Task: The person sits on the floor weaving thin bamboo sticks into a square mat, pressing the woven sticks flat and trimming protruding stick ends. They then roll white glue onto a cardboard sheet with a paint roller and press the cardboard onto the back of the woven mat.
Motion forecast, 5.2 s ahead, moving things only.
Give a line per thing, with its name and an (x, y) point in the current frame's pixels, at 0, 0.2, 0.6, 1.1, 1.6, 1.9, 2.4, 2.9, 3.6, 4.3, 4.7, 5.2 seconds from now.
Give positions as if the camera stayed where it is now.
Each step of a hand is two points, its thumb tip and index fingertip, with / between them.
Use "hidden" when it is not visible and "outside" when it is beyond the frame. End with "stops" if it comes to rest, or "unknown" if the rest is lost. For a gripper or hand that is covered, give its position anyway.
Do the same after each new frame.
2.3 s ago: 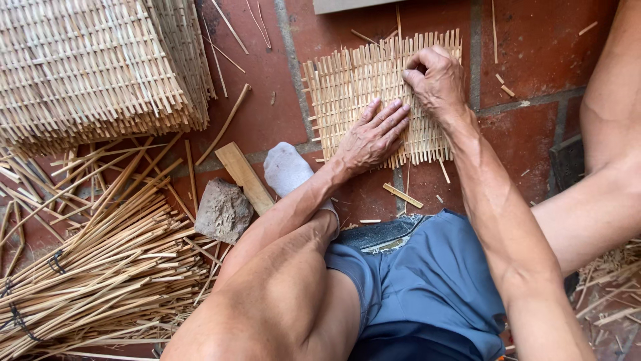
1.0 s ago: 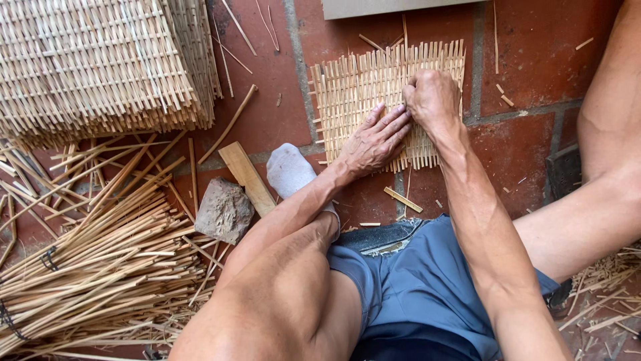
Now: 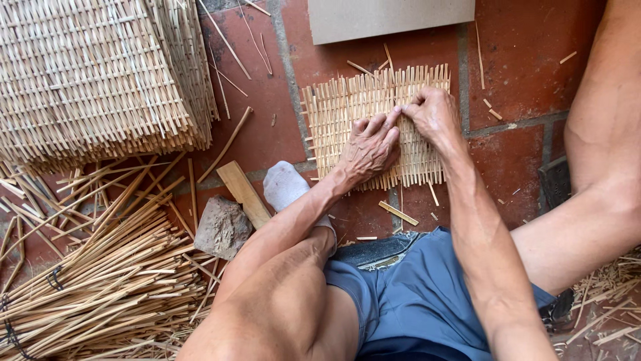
left hand: (395, 144)/(390, 132) (396, 144)/(391, 132) (396, 145)/(392, 132) (397, 146)/(393, 130) (397, 147)/(394, 133) (397, 148)/(394, 133) (375, 114)/(374, 91) (374, 94)/(379, 87) (388, 82)/(383, 83) (367, 155)/(363, 112) (389, 156)/(387, 98) (392, 155)/(391, 105)
right hand: (400, 95)/(408, 101) (392, 72)/(400, 80) (392, 71)/(394, 74) (401, 75)/(411, 81) (402, 71)/(397, 82) (395, 83)/(398, 88) (395, 83)/(396, 92) (392, 77)/(388, 83) (389, 118)/(393, 127) (398, 116)/(397, 91) (418, 95)/(422, 108) (420, 97)/(423, 103)

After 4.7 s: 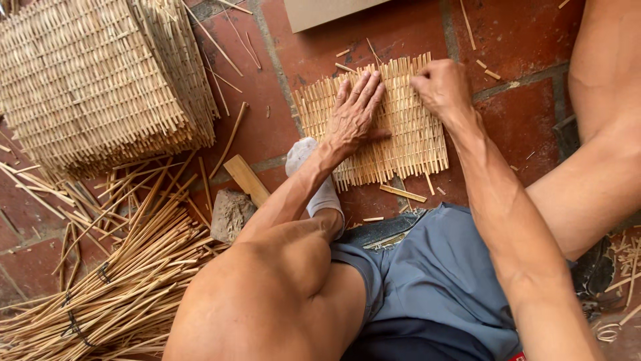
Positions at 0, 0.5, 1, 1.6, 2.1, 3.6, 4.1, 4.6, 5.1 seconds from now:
left hand: (392, 136)/(383, 78) (395, 135)/(387, 84) (400, 130)/(393, 82) (361, 148)/(369, 119) (353, 154)/(361, 131) (323, 160)/(313, 142) (322, 164)/(311, 151) (320, 159)/(312, 142) (320, 155)/(313, 138)
right hand: (412, 69)/(418, 81) (414, 71)/(418, 76) (422, 44)/(422, 29) (322, 101)/(330, 112) (304, 83)/(301, 92) outside outside outside outside

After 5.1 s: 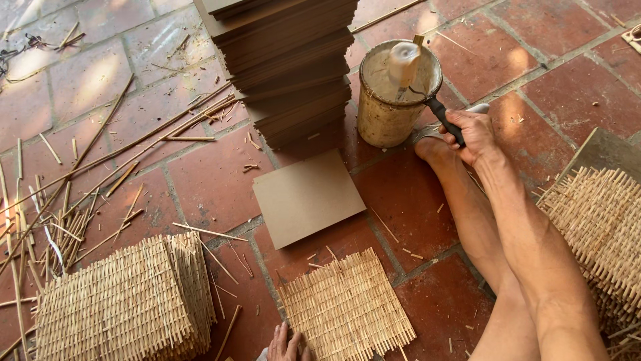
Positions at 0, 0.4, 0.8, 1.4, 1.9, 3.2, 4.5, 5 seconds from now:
paint roller with black handle: (421, 88) (434, 87) (351, 164) (362, 184) (370, 165) (306, 178) (301, 219) (371, 192)
left hand: (309, 340)/(299, 323) (310, 350)/(301, 331) (316, 348)/(306, 330) (320, 347)/(310, 331) (320, 347)/(311, 331) (323, 348)/(314, 331) (320, 346)/(312, 334) (318, 348)/(309, 334)
right hand: (450, 111)/(445, 118) (461, 114)/(450, 122) (388, 185)/(386, 179) (393, 184)/(390, 170) (392, 165)/(389, 153) (335, 186)/(338, 179) (334, 198)/(328, 193) (402, 198)/(396, 183)

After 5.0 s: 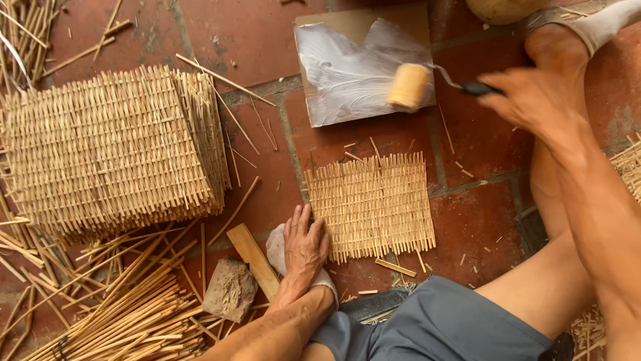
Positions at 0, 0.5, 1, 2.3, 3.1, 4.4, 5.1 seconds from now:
paint roller with black handle: (436, 83) (442, 27) (406, 18) (418, 75) (387, 77) (353, 133) (348, 137)
right hand: (475, 100)/(475, 80) (471, 38)/(470, 18) (447, 29)/(454, 16) (432, 115)/(436, 108) (400, 117)/(402, 116) (365, 173)/(370, 159) (363, 178)/(370, 161)

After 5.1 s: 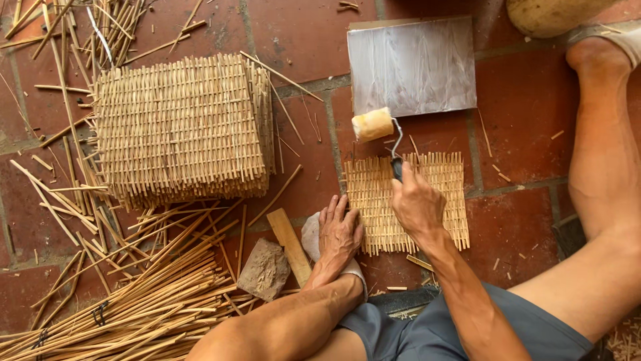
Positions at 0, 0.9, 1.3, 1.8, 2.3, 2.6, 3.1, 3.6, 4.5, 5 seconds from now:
paint roller with black handle: (387, 136) outside outside hidden hidden hidden hidden hidden hidden hidden
brown cardboard sheet: (413, 68) (413, 68) (413, 68) (410, 69) (410, 71) (425, 53) (432, 119) (410, 199) (408, 196) (411, 193)
left hand: (360, 225)/(356, 210) (353, 231)/(348, 202) (357, 214)/(348, 194) (336, 66)/(337, 88) (337, 53)/(341, 81) (324, 33)/(335, 51) (328, 138)/(321, 128) (336, 212)/(333, 199) (337, 219)/(343, 207) (340, 216)/(345, 200)
right hand: (399, 176)/(406, 161) outside (621, 77)/(629, 67) (470, 62)/(464, 56) (474, 68)/(465, 71) (514, 50)/(507, 42) (522, 135)/(509, 114) (470, 223)/(468, 194) (471, 218)/(470, 187) (476, 210)/(470, 182)

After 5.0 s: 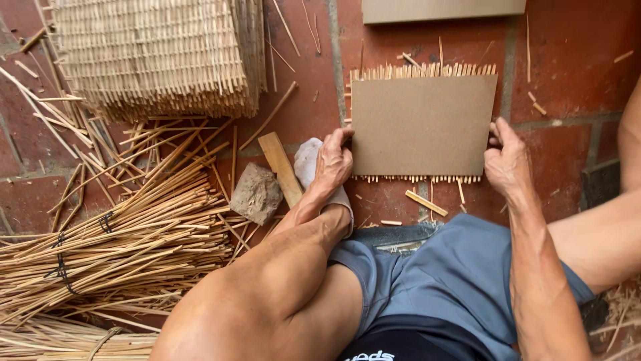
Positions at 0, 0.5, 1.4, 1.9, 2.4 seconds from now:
left hand: (342, 147)/(349, 130) (353, 149)/(351, 126) (349, 137)/(353, 122) stops
right hand: (495, 150)/(496, 118) (485, 125)/(495, 112) (496, 121)/(495, 108) (494, 121)/(496, 106) (489, 124)/(494, 109)

